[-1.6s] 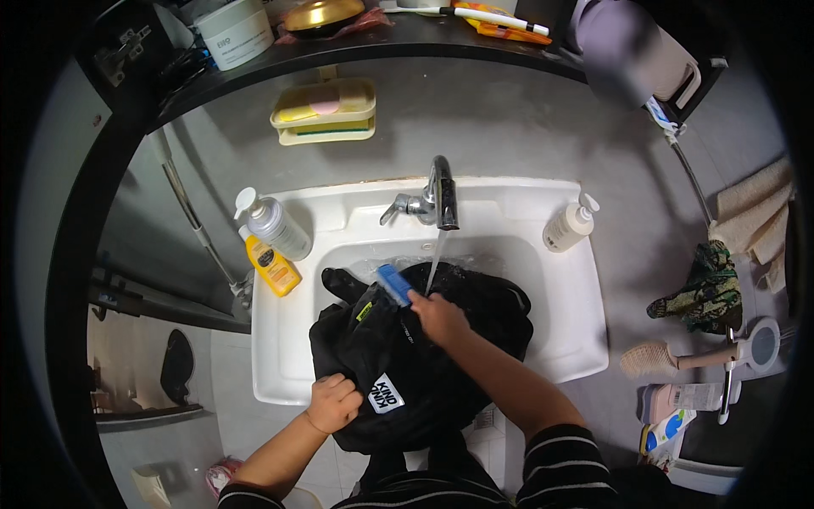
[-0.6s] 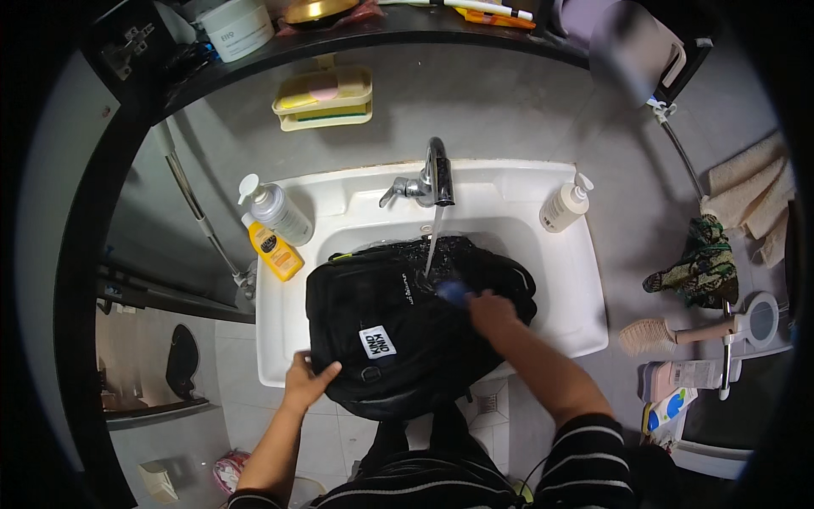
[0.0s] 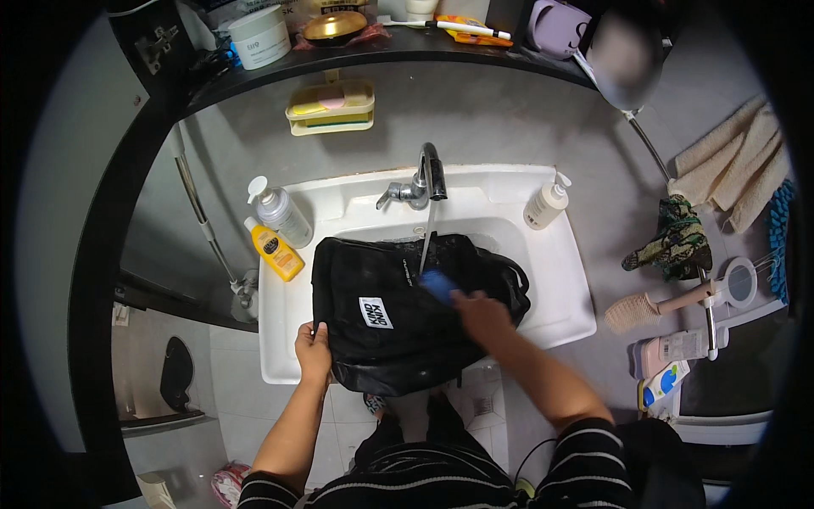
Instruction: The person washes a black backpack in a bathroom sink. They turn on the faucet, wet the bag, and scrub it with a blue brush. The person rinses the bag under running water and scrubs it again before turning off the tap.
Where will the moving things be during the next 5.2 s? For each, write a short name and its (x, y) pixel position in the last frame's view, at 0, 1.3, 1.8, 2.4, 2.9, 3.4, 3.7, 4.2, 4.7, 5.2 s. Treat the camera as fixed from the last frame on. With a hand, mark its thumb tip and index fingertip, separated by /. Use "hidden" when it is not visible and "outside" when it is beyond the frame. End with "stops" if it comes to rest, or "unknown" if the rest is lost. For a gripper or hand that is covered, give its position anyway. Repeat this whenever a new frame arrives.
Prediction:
black backpack: (410, 313) (437, 274) (424, 294) (422, 283) (431, 290) (424, 290) (425, 292) (427, 286) (410, 261) (382, 291)
blue scrub brush: (444, 290) (503, 229) (444, 259) (457, 240) (407, 277) (459, 266) (449, 258) (402, 279) (489, 268) (396, 279)
left hand: (322, 321)/(325, 322) (329, 254)/(319, 244) (396, 287)/(375, 261) (373, 255)/(359, 253) (363, 271)/(344, 274) (422, 298)/(400, 258) (420, 284)/(400, 252) (364, 275)/(344, 272) (342, 246)/(338, 251) (305, 242)/(316, 247)
right hand: (464, 311)/(461, 304) (501, 279)/(513, 232) (461, 296)/(454, 265) (463, 276)/(466, 254) (426, 294)/(424, 277) (456, 295)/(466, 267) (453, 291)/(460, 265) (417, 295)/(414, 280) (497, 298)/(499, 275) (413, 300)/(410, 281)

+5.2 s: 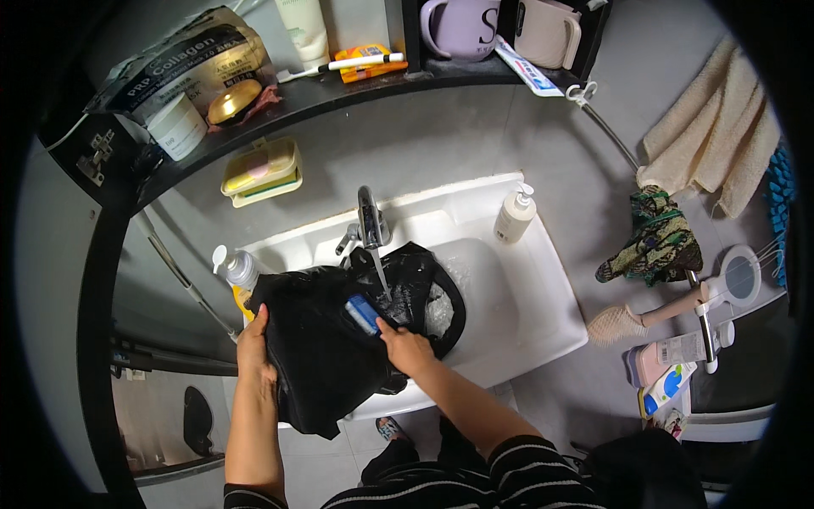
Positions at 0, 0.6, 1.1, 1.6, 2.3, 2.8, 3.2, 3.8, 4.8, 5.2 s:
black backpack: (346, 337) (349, 326) (331, 331) (380, 329) (395, 326) (401, 327) (396, 317) (404, 314) (377, 336) (404, 340)
blue scrub brush: (368, 318) (434, 298) (411, 287) (505, 290) (404, 305) (401, 302) (409, 309) (391, 316) (434, 268) (402, 298)
left hand: (265, 304)/(278, 306) (260, 305)/(282, 288) (250, 310)/(257, 313) (290, 310)/(273, 300) (389, 344)/(371, 316) (393, 332)/(372, 307) (343, 339)/(323, 323) (346, 353)/(331, 344) (274, 310)/(285, 307) (373, 362)/(340, 315)
right hand: (387, 337)/(382, 318) (412, 303)/(426, 298) (383, 288)/(395, 300) (463, 300)/(477, 302) (405, 333)/(425, 298) (410, 322)/(426, 297) (417, 329)/(427, 310) (407, 329)/(414, 316) (454, 294)/(448, 282) (433, 305)/(423, 289)

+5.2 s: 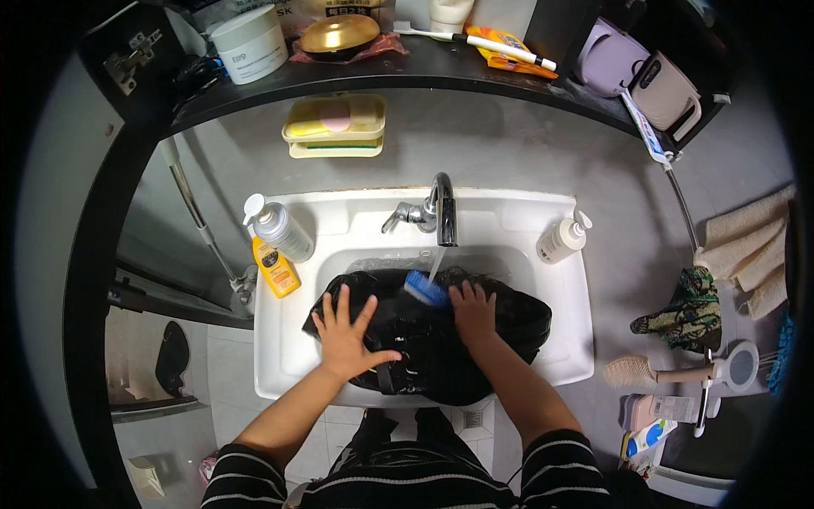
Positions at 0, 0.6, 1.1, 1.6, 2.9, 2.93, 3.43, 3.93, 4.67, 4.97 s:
black backpack: (426, 336) (431, 324) (430, 321) (416, 334) (425, 326) (425, 326) (416, 325) (419, 328) (427, 323) (436, 309)
blue scrub brush: (430, 291) (421, 286) (432, 278) (378, 277) (499, 292) (490, 297) (375, 292) (540, 308) (565, 295) (592, 304)
left hand: (394, 354)/(369, 298) (395, 303)/(378, 288) (371, 305)/(356, 303) (377, 338)/(352, 290) (422, 353)/(408, 322) (414, 356)/(401, 325) (378, 287)/(358, 276) (382, 333)/(372, 302) (334, 323)/(352, 318) (341, 340)/(343, 333)
right hand: (459, 306)/(453, 288) (452, 308)/(452, 292) (452, 301)/(452, 288) (408, 294)/(405, 278) (481, 302)/(469, 300) (470, 308)/(460, 305) (366, 309)/(381, 320) (505, 316)/(504, 321) (511, 316)/(516, 295) (519, 329)/(527, 290)

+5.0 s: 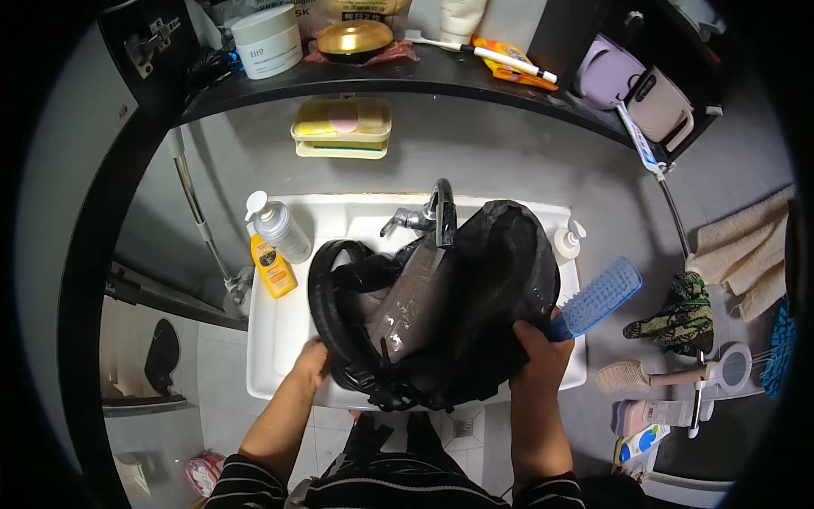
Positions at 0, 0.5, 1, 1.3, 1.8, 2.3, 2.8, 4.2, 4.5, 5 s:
black backpack: (435, 310) (417, 321) (414, 320) (424, 314) (427, 307) (434, 309) (407, 323) (390, 315) (389, 320) (400, 309)
blue scrub brush: (589, 305) (518, 292) (486, 293) (524, 285) (552, 304) (502, 282) (446, 293) (411, 297) (398, 299) (447, 293)
left hand: (338, 339)/(340, 333) (426, 327)/(408, 284) (403, 310)/(391, 305) (408, 302)/(385, 302) (338, 296)/(334, 291) (436, 325)/(420, 277) (406, 315)/(397, 297) (407, 332)/(389, 303) (391, 317)/(375, 307) (391, 314)/(371, 281)
right hand: (518, 328)/(526, 291) (478, 318)/(480, 306) (455, 308)/(457, 313) (489, 305)/(495, 300) (527, 321)/(531, 303) (492, 298)/(526, 283) (429, 306)/(446, 318) (415, 315)/(427, 306) (410, 309)/(418, 303) (441, 314)/(453, 303)

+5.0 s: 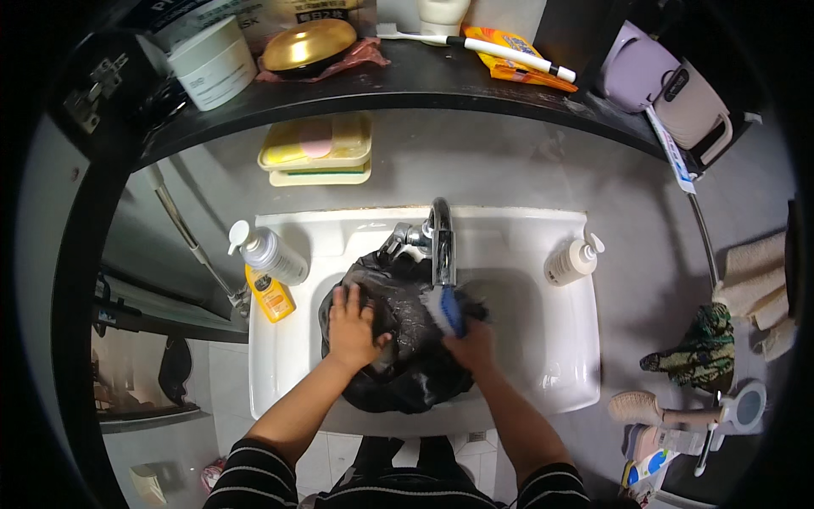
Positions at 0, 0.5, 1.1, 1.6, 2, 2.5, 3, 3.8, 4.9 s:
black backpack: (401, 333) (423, 343) (403, 346) (383, 338) (385, 343) stops
blue scrub brush: (450, 314) (448, 368) (467, 352) (373, 350) (379, 318) (408, 307) (375, 340) (324, 333) (576, 328)
left hand: (391, 339)/(369, 304) (415, 355)/(407, 328) (414, 382)/(361, 327) (295, 372)/(294, 364) (310, 364)/(312, 361) (303, 343)/(304, 339) (314, 342)/(314, 340) (310, 351)/(317, 354) (302, 332)/(304, 329)
right hand: (444, 338)/(458, 324) (460, 371)/(471, 353) (469, 382)/(480, 354) (388, 367)/(386, 340) (394, 340)/(395, 312) (417, 330)/(421, 303) (393, 362)/(392, 332) (344, 352)/(345, 322) (577, 337)/(591, 314)

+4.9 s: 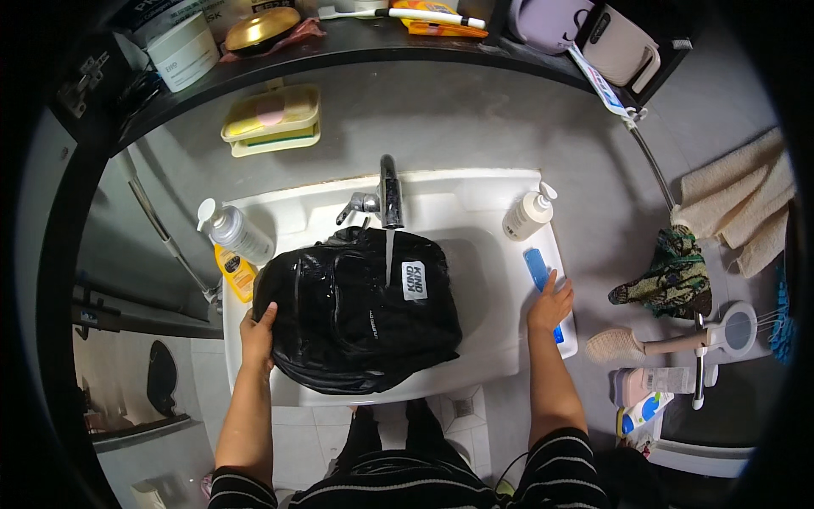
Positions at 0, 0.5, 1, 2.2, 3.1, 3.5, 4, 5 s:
black backpack: (359, 310) (363, 314) (422, 304) (396, 310) (386, 309) (400, 305) (390, 308) (394, 312)
left hand: (273, 302)/(275, 302) (307, 328)/(290, 316) (376, 318)/(357, 302) (373, 307)/(360, 277) (374, 329)/(362, 291) (354, 316)/(352, 288) (327, 306)/(328, 284) (373, 307)/(369, 282)
right hand: (546, 293)/(556, 268) (431, 295)/(444, 293) (475, 247)/(488, 222) (406, 301)/(437, 289) (440, 277)/(434, 252) (477, 273)/(463, 256) (396, 253)/(392, 248) (424, 320)/(436, 278)

